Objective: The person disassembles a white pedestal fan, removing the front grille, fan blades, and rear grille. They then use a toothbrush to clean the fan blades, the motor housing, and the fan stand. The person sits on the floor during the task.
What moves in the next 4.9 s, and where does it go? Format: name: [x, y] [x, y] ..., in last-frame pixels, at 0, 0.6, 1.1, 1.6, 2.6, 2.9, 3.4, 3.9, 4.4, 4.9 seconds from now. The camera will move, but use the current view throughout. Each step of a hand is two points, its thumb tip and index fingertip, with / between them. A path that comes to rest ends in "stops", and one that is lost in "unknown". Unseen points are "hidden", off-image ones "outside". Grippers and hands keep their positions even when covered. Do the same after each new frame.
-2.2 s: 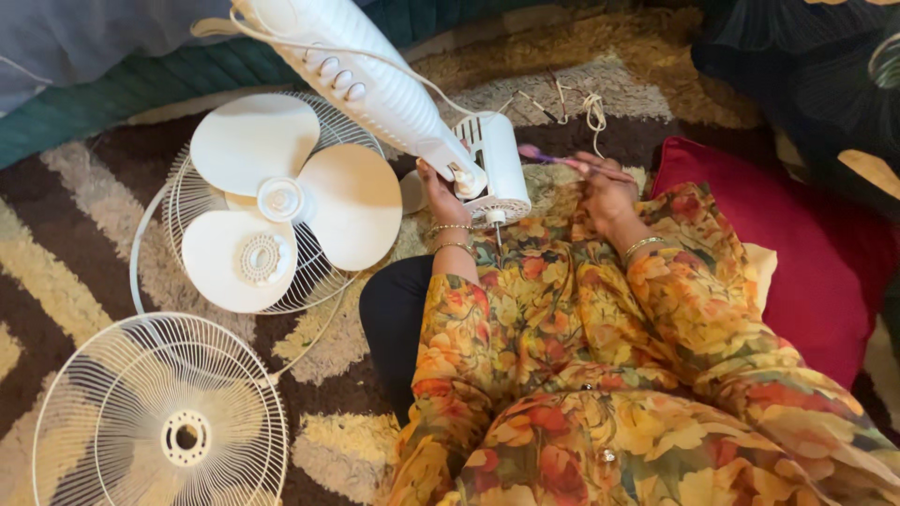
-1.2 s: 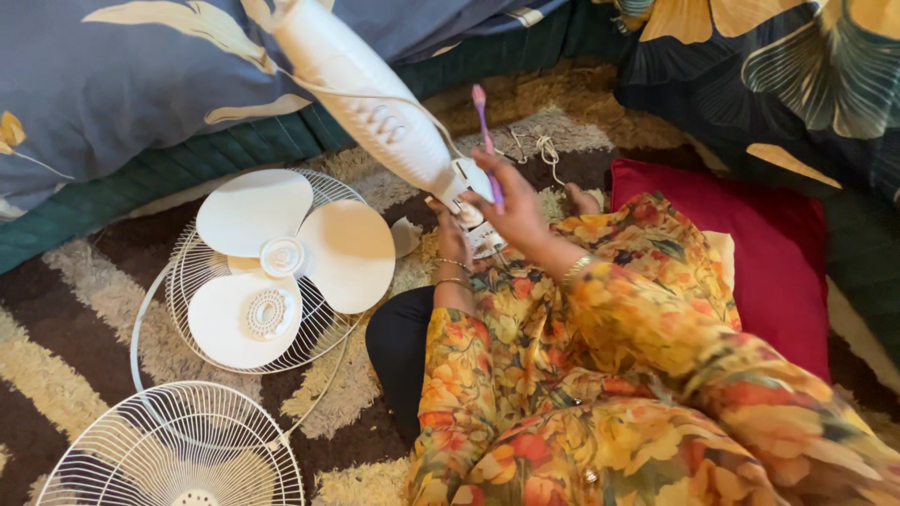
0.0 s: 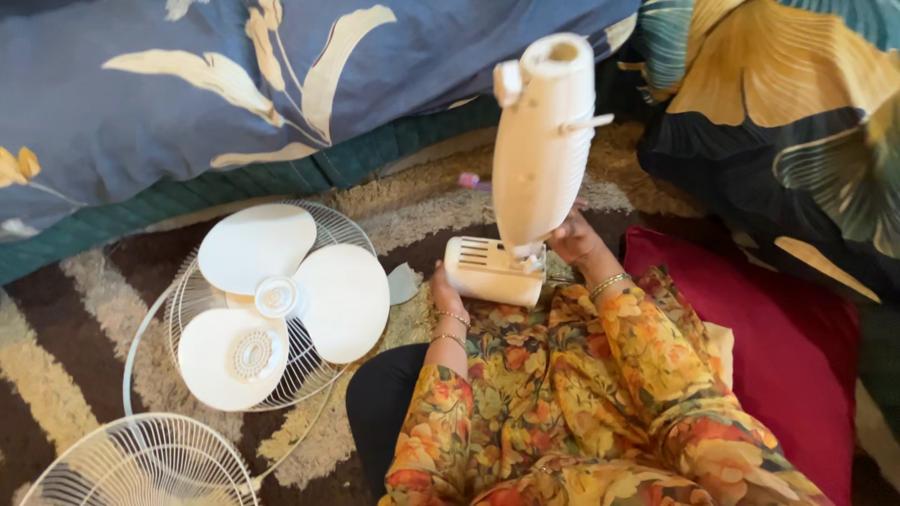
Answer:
white fan body with motor housing and cord: [532, 204] [499, 159] [495, 179] [506, 226] stops
pink and purple toothbrush: [482, 184] [545, 204] [595, 224] [493, 296] [542, 207] [533, 257] [507, 270] [551, 259] [489, 310] [504, 305]
left hand: [436, 259]/[447, 255] [447, 262]/[447, 279] [458, 263]/[448, 264] [482, 284]/[489, 277] [476, 315]/[473, 299] [439, 313]/[434, 298] [439, 304]/[442, 291] [437, 307]/[441, 287] [423, 314]/[419, 300] [428, 312]/[431, 294]
right hand: [556, 227]/[535, 188] [533, 217]/[534, 196] [585, 229]/[583, 220] [512, 339]/[494, 314] [570, 238]/[566, 211] [560, 268]/[556, 259] [532, 280]/[528, 276] [580, 270]/[572, 262] [514, 302]/[509, 298] [536, 314]/[527, 305]

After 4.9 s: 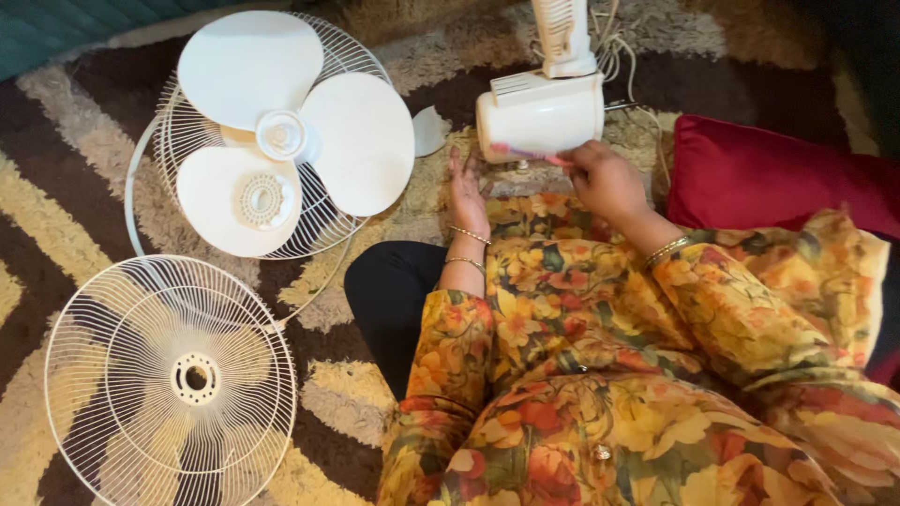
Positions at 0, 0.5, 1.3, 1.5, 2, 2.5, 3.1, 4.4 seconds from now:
white fan body with motor housing and cord: [564, 45] [564, 45] outside outside [686, 51] [586, 132] [683, 138] outside
pink and purple toothbrush: [537, 156] [654, 76] outside outside [576, 135] [539, 94] [571, 93] outside
left hand: [451, 163]/[455, 145] [437, 125]/[456, 130] [506, 155]/[499, 129] [525, 180]/[503, 149] [576, 267]/[524, 224] [508, 132]/[464, 120] outside outside
right hand: [573, 169]/[564, 158] [622, 106]/[616, 111] [602, 2]/[583, 9] [629, 23]/[604, 23] [576, 86]/[539, 102] [542, 120]/[516, 132] [563, 122]/[544, 129] outside

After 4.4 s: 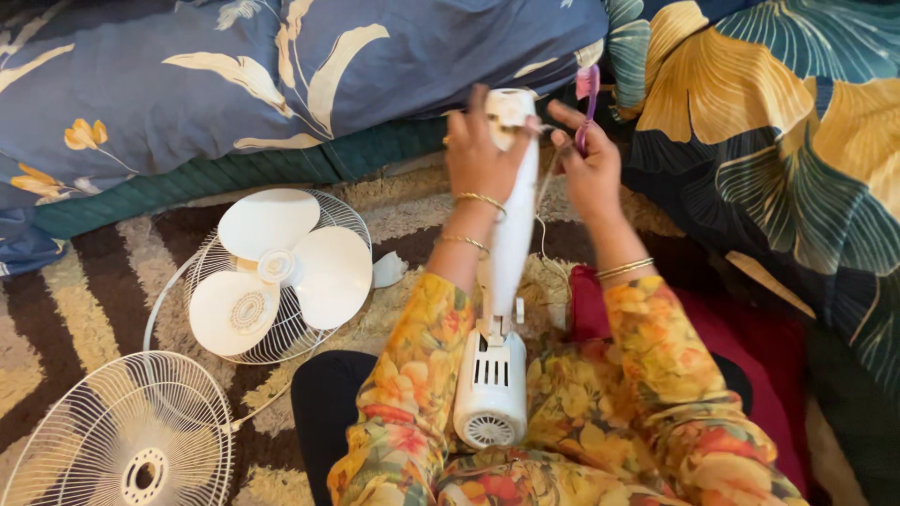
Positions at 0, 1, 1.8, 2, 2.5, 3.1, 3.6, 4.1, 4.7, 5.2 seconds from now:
white fan body with motor housing and cord: [505, 267] [536, 252] [543, 252] [540, 251] [541, 253] [539, 253] [504, 248] [462, 245] [460, 244] [453, 219]
pink and purple toothbrush: [588, 115] [649, 123] [666, 105] [670, 102] [642, 165] [670, 111] [648, 125] [495, 185] [505, 184] [524, 229]
left hand: [535, 122]/[473, 85] [595, 137]/[552, 84] [609, 145]/[566, 86] [607, 147]/[567, 88] [606, 148]/[566, 87] [605, 141]/[563, 79] [542, 127]/[515, 83] [446, 127]/[432, 121] [474, 324]/[473, 300] [479, 270]/[483, 272]
right hand: [554, 136]/[556, 118] [596, 145]/[597, 138] [611, 148]/[616, 150] [616, 143]/[619, 147] [606, 148]/[618, 146] [609, 137]/[603, 135] [591, 136]/[585, 137] [489, 203]/[493, 208] [484, 218]/[484, 214] [515, 251]/[515, 253]

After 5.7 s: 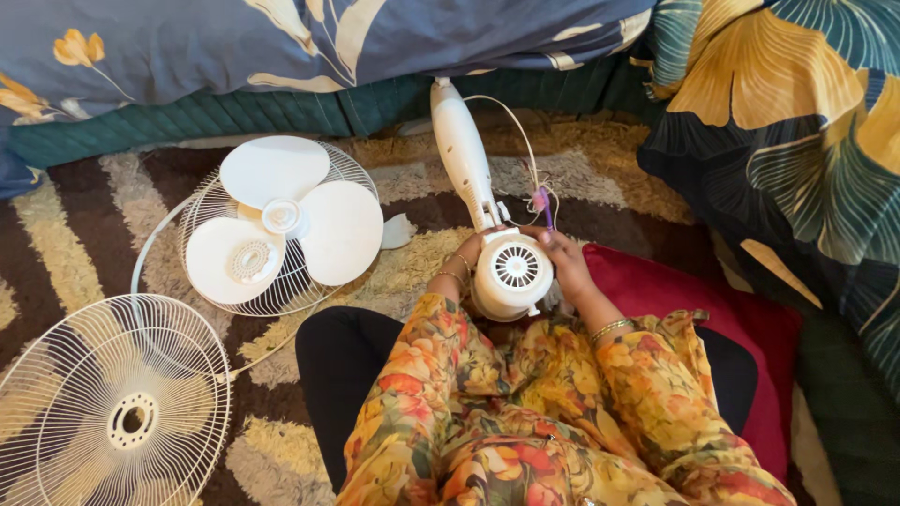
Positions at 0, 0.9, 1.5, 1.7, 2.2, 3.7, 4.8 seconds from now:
white fan body with motor housing and cord: [475, 190] [504, 192] [483, 189] stops
pink and purple toothbrush: [547, 214] [549, 222] [532, 211] [526, 221] [542, 201] [523, 249] [529, 249]
left hand: [506, 222]/[515, 231] [515, 231]/[522, 237] [504, 226]/[518, 230] [501, 226]/[517, 230] [501, 268]/[470, 227] [528, 275]/[484, 225] [527, 278]/[485, 227]
right hand: [544, 234]/[525, 234] [536, 233]/[542, 239] [515, 230]/[518, 228] [513, 237]/[518, 229] [526, 224]/[529, 216] [550, 256]/[548, 250] [553, 256]/[553, 254]

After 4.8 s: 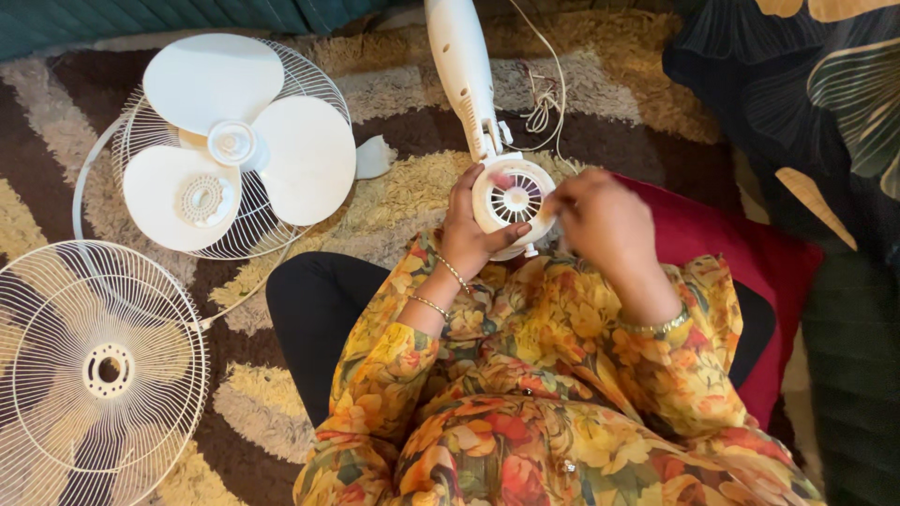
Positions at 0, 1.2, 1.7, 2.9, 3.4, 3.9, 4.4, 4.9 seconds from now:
white fan body with motor housing and cord: [477, 115] [475, 113] [473, 112] [473, 119] [475, 117] [483, 109] [474, 113] [448, 137]
pink and purple toothbrush: [532, 195] [541, 187] [532, 192] [522, 213] [548, 202] [574, 166] [551, 191] [571, 164]
left hand: [527, 228]/[479, 165] [524, 234]/[477, 166] [512, 237]/[469, 165] [520, 236]/[476, 165] [515, 238]/[474, 167] [515, 230]/[481, 165] [497, 237]/[449, 172] [445, 251]/[402, 198]
right hand: [560, 204]/[560, 202] [563, 200]/[562, 197] [554, 203]/[554, 199] [559, 218]/[557, 208] [569, 214]/[574, 202] [580, 189]/[587, 170] [576, 223]/[568, 200] [592, 206]/[593, 188]

